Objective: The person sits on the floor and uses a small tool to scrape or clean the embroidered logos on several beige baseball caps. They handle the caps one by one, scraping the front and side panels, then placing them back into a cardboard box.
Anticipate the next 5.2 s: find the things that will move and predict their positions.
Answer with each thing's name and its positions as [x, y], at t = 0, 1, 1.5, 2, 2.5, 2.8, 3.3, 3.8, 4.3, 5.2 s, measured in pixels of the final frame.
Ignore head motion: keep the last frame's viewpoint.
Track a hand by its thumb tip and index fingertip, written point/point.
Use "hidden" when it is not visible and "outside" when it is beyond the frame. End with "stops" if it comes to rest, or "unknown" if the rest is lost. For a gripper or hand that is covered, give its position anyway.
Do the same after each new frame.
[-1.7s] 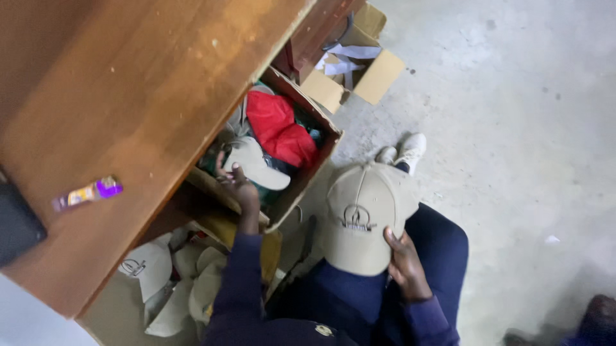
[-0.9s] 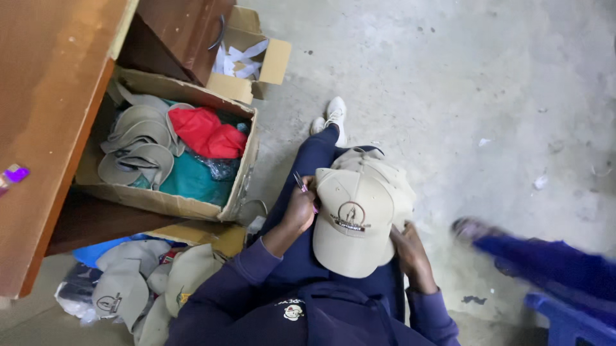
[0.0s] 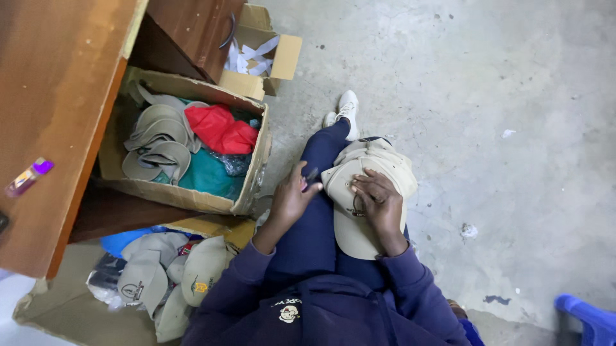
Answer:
small pink thread snips: [311, 177] [331, 188] [309, 179] [287, 170] [287, 204] [294, 206] [306, 215] [304, 209] [307, 208] [312, 207]
beige cap with brown logo: [360, 207] [365, 207] [369, 205] [351, 210] [356, 205] [355, 197] [353, 197] [348, 202] [344, 205] [344, 207]
left hand: [319, 190]/[307, 167] [350, 201]/[341, 172] [340, 180]/[338, 172] [305, 169]/[304, 180] [307, 207]/[306, 209] [308, 211]/[311, 210] [313, 222]/[318, 214] [307, 224]/[305, 221] [306, 222]/[320, 213] [316, 221]/[323, 209]
right hand: [351, 194]/[354, 189] [382, 185]/[394, 171] [399, 195]/[421, 187] [411, 206]/[405, 195] [405, 219]/[375, 209] [406, 208]/[376, 200] [396, 216]/[369, 197] [390, 213]/[368, 201] [394, 216]/[365, 203] [396, 207]/[360, 199]

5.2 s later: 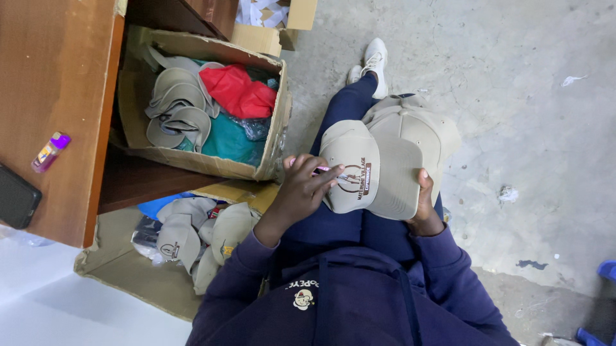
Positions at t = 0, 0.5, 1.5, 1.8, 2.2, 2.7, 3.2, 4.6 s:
small pink thread snips: [332, 173] [331, 172] [339, 176] [333, 170] [334, 172] [341, 171] [347, 172] [347, 177]
left hand: [336, 188]/[344, 175] [337, 188]/[345, 176] [342, 183]/[343, 171] [343, 186]/[344, 177] [341, 187]/[343, 181] [349, 183]/[350, 169] [347, 178]/[348, 167] [348, 191]/[352, 180]
right hand: [427, 171]/[385, 163] [431, 174]/[392, 164] [419, 176]/[378, 162] [418, 185]/[384, 166] [411, 185]/[376, 165] [411, 196]/[383, 174] [412, 191]/[383, 171] [417, 172]/[382, 160]

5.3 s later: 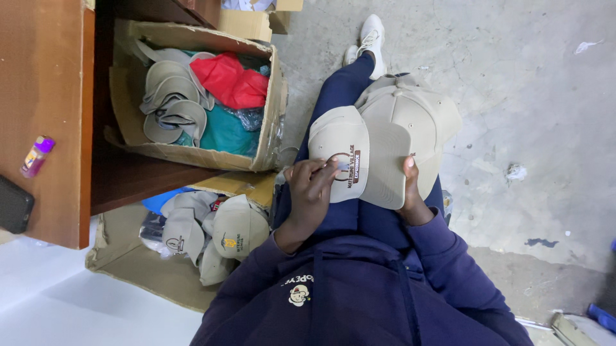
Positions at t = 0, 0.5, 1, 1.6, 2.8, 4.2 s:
small pink thread snips: [339, 166] [340, 164] [337, 179] [338, 181] [342, 180] [338, 167]
left hand: [338, 176]/[338, 166] [337, 175]/[337, 163] [339, 192]/[339, 179] [339, 192]/[341, 180] [337, 190]/[342, 181] [335, 184]/[337, 169]
right hand: [409, 162]/[373, 146] [412, 162]/[369, 149] [398, 152]/[384, 138] [400, 153]/[388, 135] [401, 153]/[373, 143] [423, 179]/[384, 164]

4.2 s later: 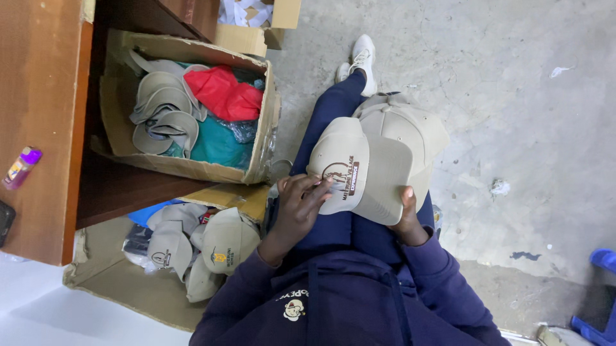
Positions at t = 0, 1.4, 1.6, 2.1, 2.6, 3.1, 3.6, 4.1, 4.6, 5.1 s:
small pink thread snips: [333, 183] [330, 184] [325, 182] [333, 186] [328, 182] [306, 219] [260, 185] [202, 199] [348, 137] [349, 152]
beige cap with brown logo: [358, 171] [358, 171] [359, 171] [355, 171] [356, 172] [351, 163] [302, 176] [156, 236] [177, 224] [177, 224]
left hand: [330, 199]/[333, 184] [328, 198]/[333, 186] [331, 198]/[334, 189] [331, 201]/[332, 191] [325, 193]/[325, 181] [334, 221]/[335, 199] [271, 178]/[281, 173] [192, 221]/[199, 222] [360, 146]/[357, 125] [357, 162]/[364, 141]
right hand: [414, 195]/[377, 180] [414, 190]/[380, 174] [412, 190]/[381, 172] [408, 190]/[374, 177] [407, 195]/[378, 181] [400, 208]/[386, 169] [361, 195]/[349, 189] [333, 216]/[325, 219] [368, 182]/[368, 173] [375, 150]/[377, 151]

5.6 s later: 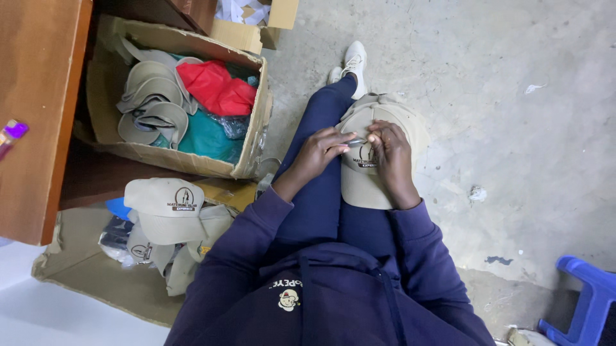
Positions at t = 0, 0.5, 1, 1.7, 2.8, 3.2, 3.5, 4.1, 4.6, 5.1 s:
small pink thread snips: [352, 142] [354, 143] [343, 137] [328, 129] [288, 121] [295, 155] [305, 162] hidden hidden [299, 159]
beige cap with brown logo: [377, 156] [377, 156] [379, 156] [374, 168] [359, 152] [360, 155] [362, 159] [371, 174] [364, 157] [348, 160]
left hand: [352, 154]/[358, 141] [354, 151]/[362, 139] [375, 113]/[371, 107] [349, 130]/[350, 127] [314, 118]/[318, 121] [318, 153]/[322, 152] [317, 163]/[318, 161] [325, 166]/[323, 171] [314, 162]/[309, 169] [308, 170]/[306, 157]
right hand: [369, 140]/[373, 146] [370, 138]/[373, 144] [405, 146]/[394, 157] [416, 165]/[416, 177] [426, 166]/[407, 170] [396, 190]/[375, 169] [406, 186]/[376, 172] [395, 175]/[383, 162] [411, 163]/[391, 152] [405, 189]/[368, 168]

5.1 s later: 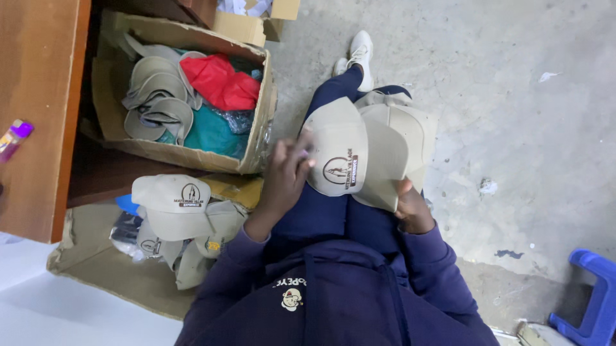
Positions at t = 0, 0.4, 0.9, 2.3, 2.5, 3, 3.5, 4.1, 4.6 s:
small pink thread snips: [303, 154] [310, 166] [314, 166] [329, 161] [331, 170] [330, 171] [334, 171] [333, 168] [331, 165]
left hand: [312, 165]/[310, 151] [321, 185]/[328, 161] [315, 183]/[323, 169] [325, 172]/[331, 160] [330, 182]/[334, 167] [328, 182]/[334, 170] [333, 184]/[338, 172] [326, 178]/[334, 172] [328, 178]/[333, 167]
right hand: [412, 183]/[375, 161] [409, 193]/[363, 184] [407, 194]/[361, 175] [401, 182]/[365, 160] [400, 170]/[360, 154] [397, 169]/[365, 154] [393, 172]/[364, 156] [389, 177]/[360, 162] [396, 171]/[364, 157]

